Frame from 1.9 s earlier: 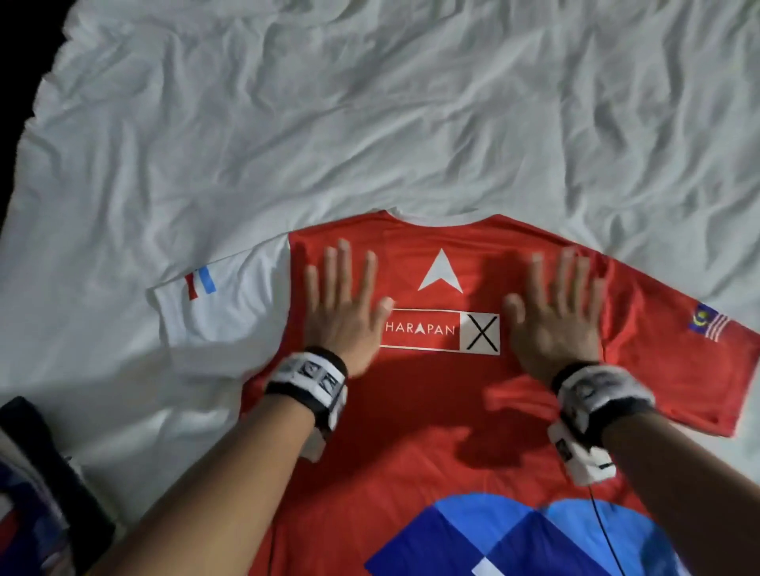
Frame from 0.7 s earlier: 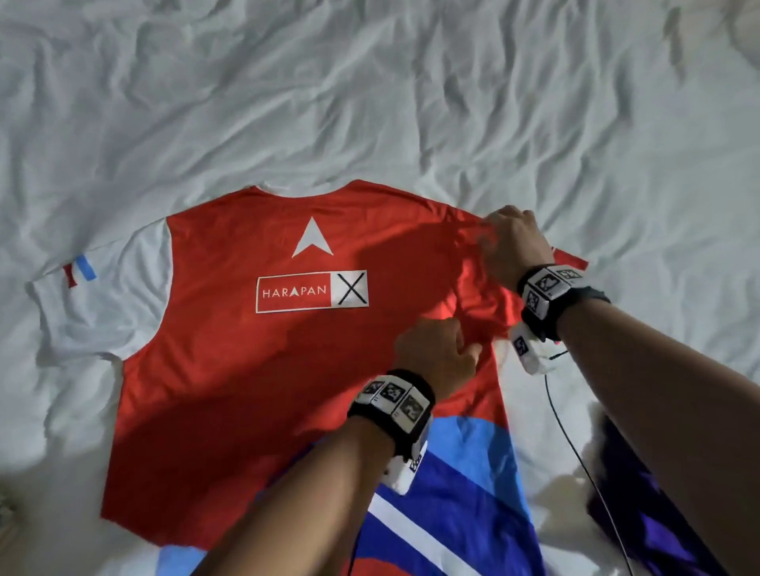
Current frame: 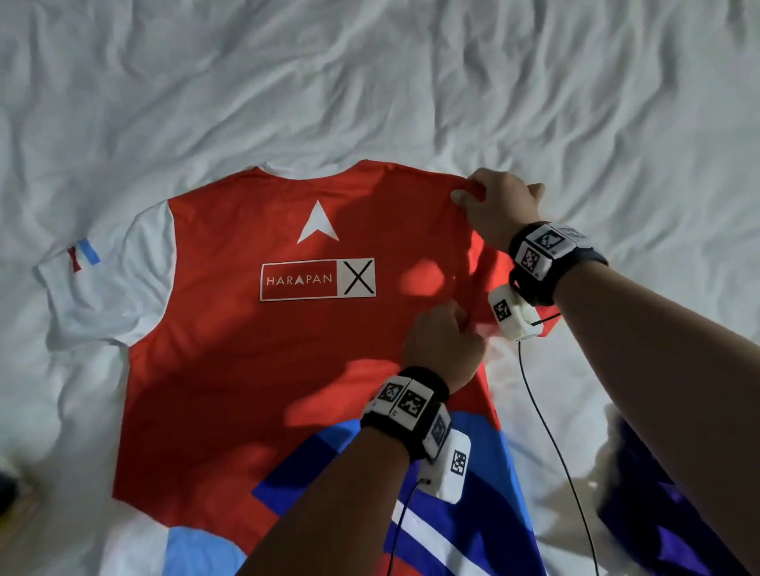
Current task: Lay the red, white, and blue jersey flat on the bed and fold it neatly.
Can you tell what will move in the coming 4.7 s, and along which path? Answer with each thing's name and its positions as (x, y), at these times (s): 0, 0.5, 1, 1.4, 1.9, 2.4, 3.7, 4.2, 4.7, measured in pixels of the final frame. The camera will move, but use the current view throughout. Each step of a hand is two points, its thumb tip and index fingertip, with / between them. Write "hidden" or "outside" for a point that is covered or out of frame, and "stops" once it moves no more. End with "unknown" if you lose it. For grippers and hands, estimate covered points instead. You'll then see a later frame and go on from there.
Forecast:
red, white and blue jersey: (321, 392) (295, 379) (294, 397) (289, 410) (278, 435) (256, 486) (263, 435) (253, 434) (253, 434)
left hand: (476, 330)/(473, 334) (359, 345)/(366, 348) (368, 377)/(353, 387) (398, 480)/(395, 519) (371, 495)/(374, 495) (347, 558)/outside (355, 389)/(339, 392) (349, 403)/(336, 355) (243, 383)/(231, 354)
right hand: (459, 185)/(467, 193) (361, 199)/(367, 201) (418, 392)/(426, 404) (417, 546)/(450, 546) outside outside (379, 473)/(401, 416) (395, 417)/(418, 369) (333, 398)/(339, 351)

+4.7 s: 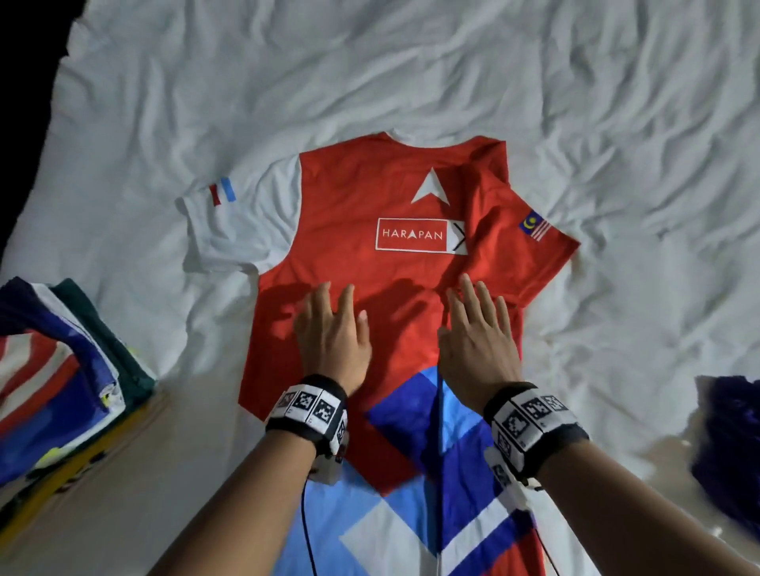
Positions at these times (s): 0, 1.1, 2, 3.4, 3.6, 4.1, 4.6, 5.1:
red, white and blue jersey: (392, 350) (380, 322) (417, 339) (416, 386) (421, 380) (425, 370) (428, 364) (428, 364)
left hand: (360, 315)/(348, 290) (295, 276)/(291, 287) (391, 342)/(380, 326) outside (312, 539)/(302, 527) (315, 539)/(310, 524) (357, 545)/(350, 485) (351, 463)/(360, 418)
right hand: (446, 335)/(451, 296) (296, 152)/(303, 153) (378, 225)/(369, 208) (383, 459)/(395, 469) (367, 513)/(379, 522) (388, 547)/(406, 537) (367, 520)/(368, 460) (390, 473)/(399, 421)

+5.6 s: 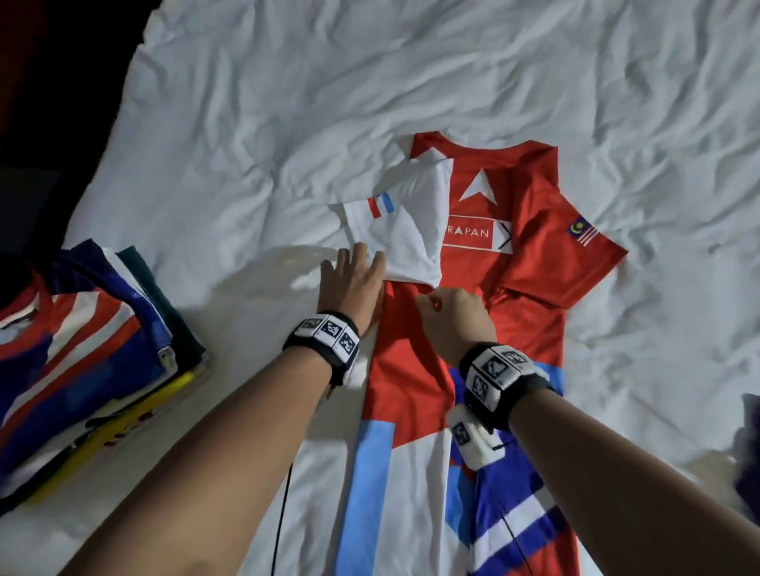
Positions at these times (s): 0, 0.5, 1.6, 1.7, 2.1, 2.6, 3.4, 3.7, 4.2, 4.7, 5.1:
red, white and blue jersey: (451, 362) (446, 343) (462, 339) (462, 340) (446, 330) (458, 327) (492, 335) (480, 337) (474, 342) (475, 335) (485, 329)
left hand: (361, 278)/(375, 258) (412, 275)/(412, 268) (395, 269)/(391, 277) (395, 273)/(391, 281) (406, 256)/(400, 226) (427, 253)/(424, 222) (508, 274)/(528, 267) (451, 278)/(470, 268) (466, 304)/(461, 295) (473, 303)/(459, 293) (480, 279)/(453, 242)
right hand: (422, 296)/(429, 315) (427, 258)/(427, 280) (470, 292)/(493, 285) (469, 297)/(492, 290) (459, 293)/(487, 271) (474, 295)/(477, 281) (591, 216)/(589, 228) (558, 258)/(551, 275) (560, 253)/(560, 257) (542, 175)/(547, 183) (508, 254)/(530, 218)

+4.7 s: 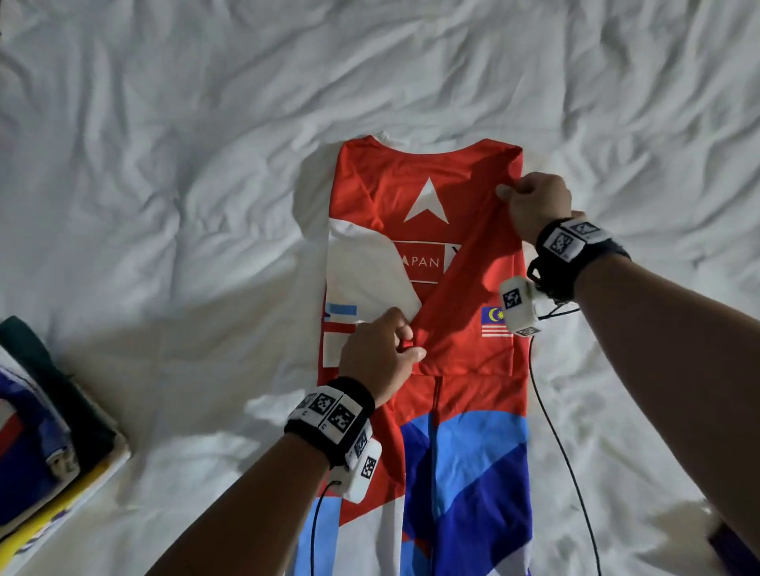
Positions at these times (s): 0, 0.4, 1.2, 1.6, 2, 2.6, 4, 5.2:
red, white and blue jersey: (427, 386) (435, 387) (422, 413) (416, 437) (417, 436) (424, 348) (424, 314) (424, 314)
left hand: (424, 348)/(407, 338) (428, 326)/(396, 279) outside outside outside (332, 388)/(341, 380) (356, 373)/(335, 326) (336, 487)/(337, 435)
right hand: (500, 183)/(507, 190) (458, 296)/(483, 248) outside outside outside (503, 406)/(487, 385) (461, 375)/(476, 329) (474, 513)/(475, 446)

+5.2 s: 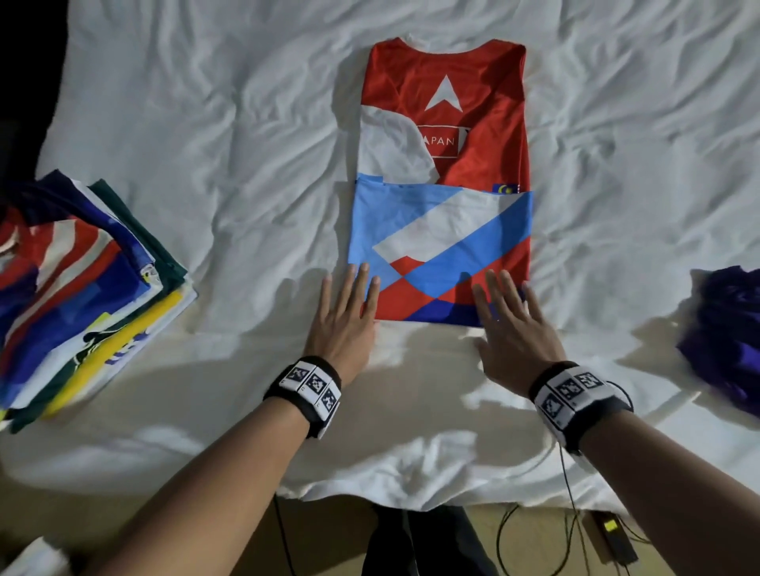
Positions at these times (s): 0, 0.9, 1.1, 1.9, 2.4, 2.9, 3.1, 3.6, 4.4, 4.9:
red, white and blue jersey: (442, 190) (438, 292) (437, 281) (440, 233) (439, 224) (436, 221) (436, 221) (436, 221) (427, 211) (436, 196)
left hand: (367, 324)/(368, 282) (354, 429)/(378, 389) (349, 397)/(359, 389) (367, 182)/(358, 186) (365, 143)/(353, 153) (425, 217)/(424, 177) (405, 219)/(399, 180) (392, 254)/(382, 216) (525, 207)/(502, 209) (455, 172)/(440, 178)
right hand: (483, 341)/(484, 288) (512, 467)/(486, 422) (524, 432)/(505, 411) (522, 195)/(521, 200) (518, 155)/(522, 159) (436, 213)/(446, 176) (456, 219)/(467, 185) (470, 247)/(483, 214) (504, 265)/(509, 261) (449, 223)/(451, 207)

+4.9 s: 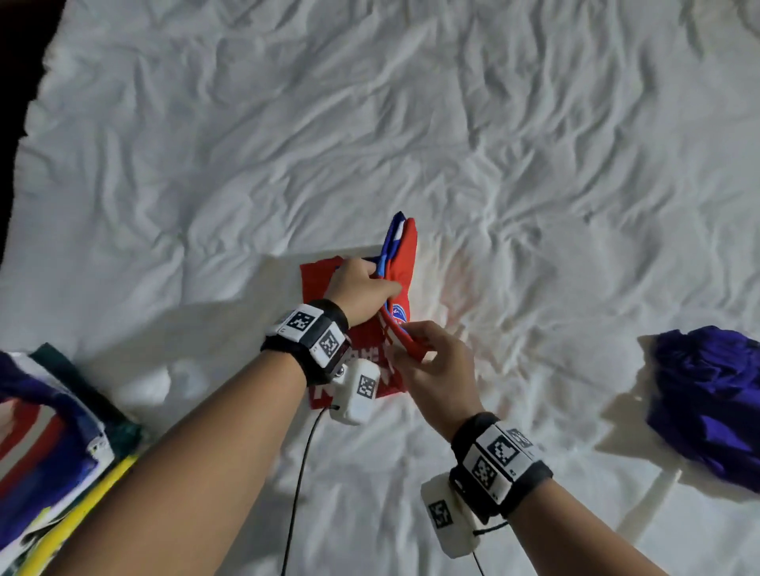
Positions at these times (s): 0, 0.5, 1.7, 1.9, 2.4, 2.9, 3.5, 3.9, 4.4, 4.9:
red, white and blue jersey: (382, 315) (231, 350) (272, 386) (274, 384) (261, 388) (261, 388) (269, 388) (234, 394) outside outside
left hand: (395, 293)/(382, 301) (172, 355)/(164, 360) (175, 359)/(174, 372) (171, 357)/(173, 371) (248, 409)/(218, 374) (238, 432)/(216, 395) (227, 418)/(214, 389) (187, 422)/(176, 376) outside outside
right hand: (397, 349)/(395, 334) (211, 379)/(218, 361) (304, 315)/(316, 325) (305, 305)/(324, 314) (257, 416)/(255, 371) (303, 406)/(308, 363) (318, 387)/(306, 349) (283, 377)/(271, 322) outside (21, 465)/(25, 382)

